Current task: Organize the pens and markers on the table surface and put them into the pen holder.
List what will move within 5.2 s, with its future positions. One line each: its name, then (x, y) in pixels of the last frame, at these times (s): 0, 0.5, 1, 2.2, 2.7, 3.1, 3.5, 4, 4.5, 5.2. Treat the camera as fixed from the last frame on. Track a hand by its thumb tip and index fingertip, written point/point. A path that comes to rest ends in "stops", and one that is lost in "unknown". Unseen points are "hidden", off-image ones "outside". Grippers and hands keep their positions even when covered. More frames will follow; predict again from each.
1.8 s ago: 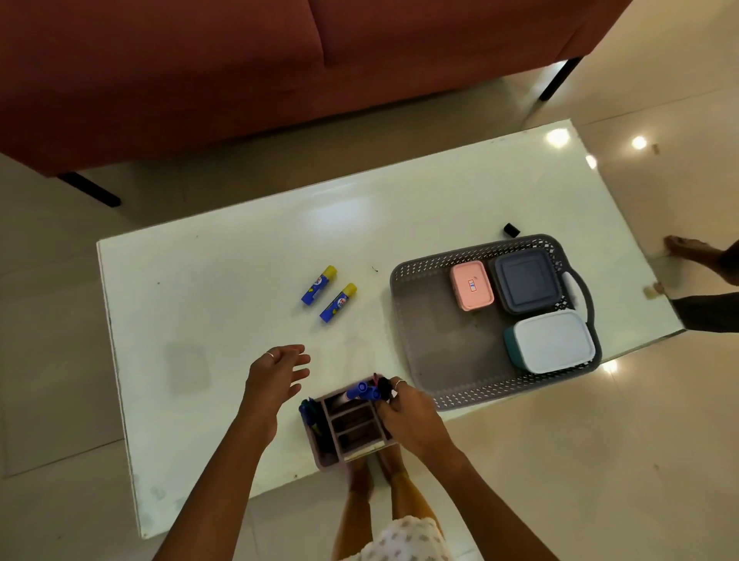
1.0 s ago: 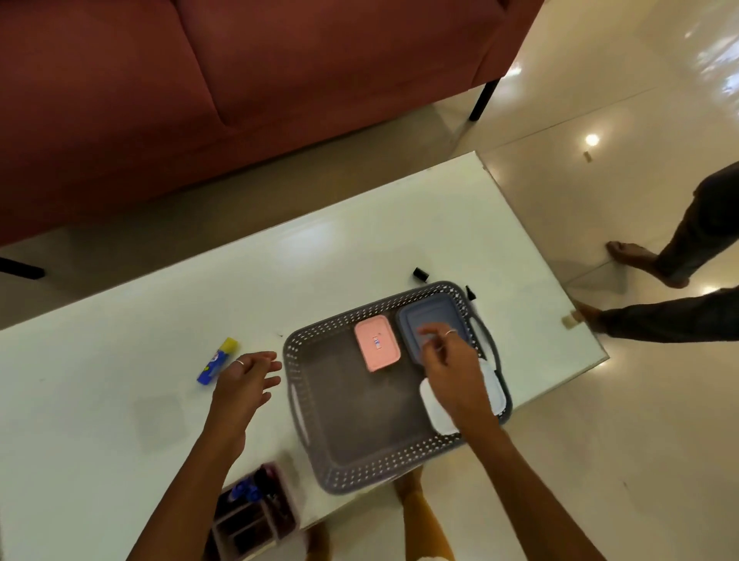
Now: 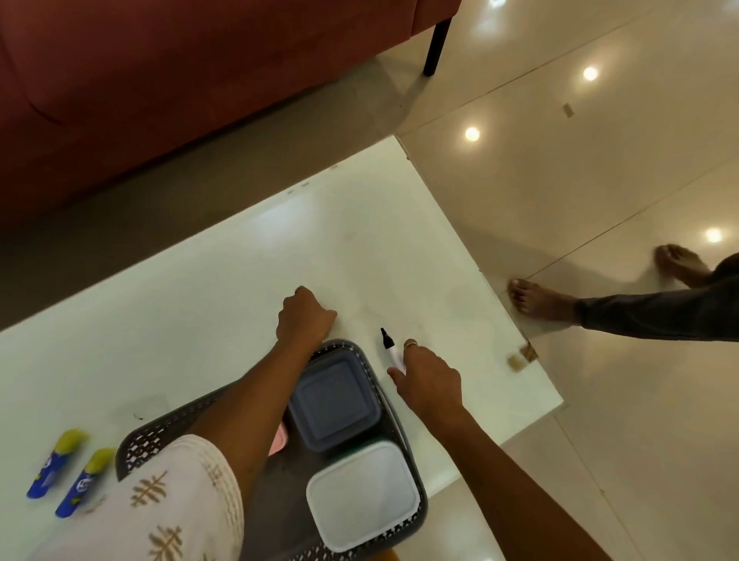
white marker with black tip: (396, 356) (410, 338) (243, 431) outside outside outside outside outside outside outside
black marker cap: (321, 311) (323, 303) (193, 375) outside outside outside outside outside stops
left hand: (329, 315)/(311, 308) (325, 296)/(322, 291) (198, 360)/(197, 356) outside outside outside outside outside outside outside
right hand: (391, 360)/(406, 351) (407, 349)/(414, 353) (239, 434)/(244, 421) outside outside outside outside outside outside (82, 515)/(54, 485)

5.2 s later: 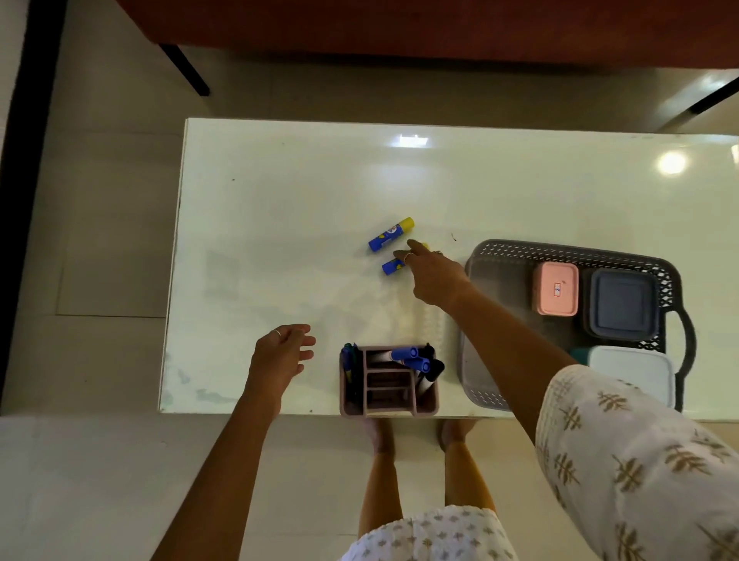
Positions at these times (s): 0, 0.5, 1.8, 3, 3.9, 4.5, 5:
blue and yellow glue stick: (400, 261) (416, 268) (388, 354) stops
blue and yellow glue stick: (391, 234) (391, 234) (391, 234) (406, 210) (409, 369) stops
mauve pen holder: (389, 382) (389, 382) (389, 347) (400, 350) (393, 347) stops
left hand: (298, 328)/(309, 327) (344, 379)/(338, 364) (366, 371)/(351, 337) (366, 372)/(350, 338) (365, 366)/(349, 337) (362, 369)/(346, 339) (366, 377)/(351, 349)
right hand: (425, 277)/(399, 248) (426, 280)/(427, 266) (397, 352)/(393, 339) (411, 227)/(418, 213) (412, 373)/(409, 362) (452, 370)/(454, 360) (444, 356)/(444, 357)

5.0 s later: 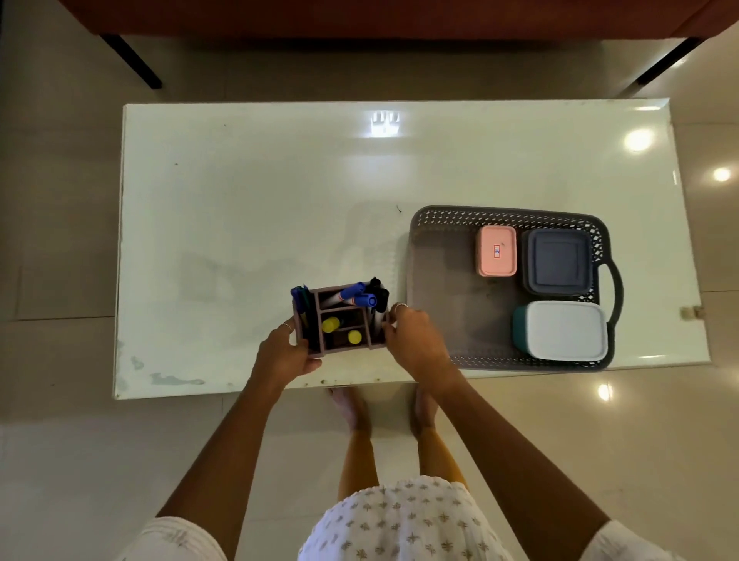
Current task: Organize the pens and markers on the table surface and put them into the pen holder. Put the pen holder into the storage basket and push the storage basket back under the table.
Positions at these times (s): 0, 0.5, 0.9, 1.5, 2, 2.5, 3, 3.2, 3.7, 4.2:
white marker with black tip: (379, 315) (416, 323) (422, 320) (516, 291) (532, 314) (523, 326) (525, 325) (527, 321) stops
black marker cap: (381, 300) (422, 300) (421, 298) (525, 268) (540, 297) (530, 312) stops
blue and yellow glue stick: (331, 325) (367, 328) (395, 320) (487, 288) (507, 309) (499, 321) (500, 321) (502, 317) (499, 318) (490, 319)
blue and yellow glue stick: (353, 338) (377, 352) (400, 345) (465, 317) (487, 328) (480, 338) (482, 337) (486, 335) (484, 336) (474, 337)
mauve pen holder: (341, 320) (376, 325) (381, 323) (473, 292) (497, 312) (490, 322) (491, 322) (492, 319) (491, 319) (481, 321)
black-capped marker: (374, 286) (414, 285) (414, 283) (515, 251) (533, 284) (524, 298) (524, 297) (524, 293) (528, 292) (519, 294)
left hand: (314, 345)/(302, 322) (332, 344)/(326, 314) (337, 347)/(330, 319) (432, 309)/(419, 279) (464, 325)/(456, 304) (459, 338)/(449, 315) (453, 333)/(442, 318) (457, 334)/(445, 318) (420, 280)/(415, 294) (437, 283)/(428, 279)
right hand: (387, 319)/(389, 321) (439, 333)/(434, 336) (452, 331)/(438, 324) (537, 304)/(531, 298) (549, 324)/(543, 323) (543, 338)/(537, 335) (557, 319)/(542, 320) (557, 311)/(542, 309) (625, 279)/(623, 262) (625, 295)/(611, 292)

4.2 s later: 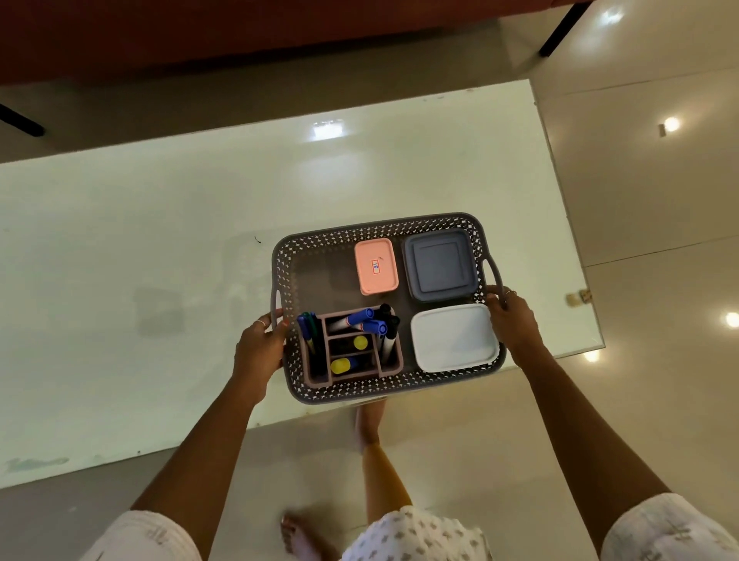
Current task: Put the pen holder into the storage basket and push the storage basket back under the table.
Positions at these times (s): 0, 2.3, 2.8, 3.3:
white marker with black tip: (388, 341) (203, 428) (200, 385) (187, 406)
black marker cap: (393, 325) (204, 406) (198, 366) hidden
blue and yellow glue stick: (360, 342) (184, 431) (180, 388) (168, 409)
blue and yellow glue stick: (344, 364) (175, 449) (171, 405) (159, 423)
mauve pen holder: (351, 346) (177, 435) (174, 394) (165, 418)
gray storage basket: (387, 307) (205, 411) (204, 377) (193, 409)
black-capped marker: (385, 312) (201, 393) hidden hidden
right hand: (492, 296)/(485, 292) (281, 392)/(281, 387) (273, 352)/(276, 344) (259, 414)/(249, 400)

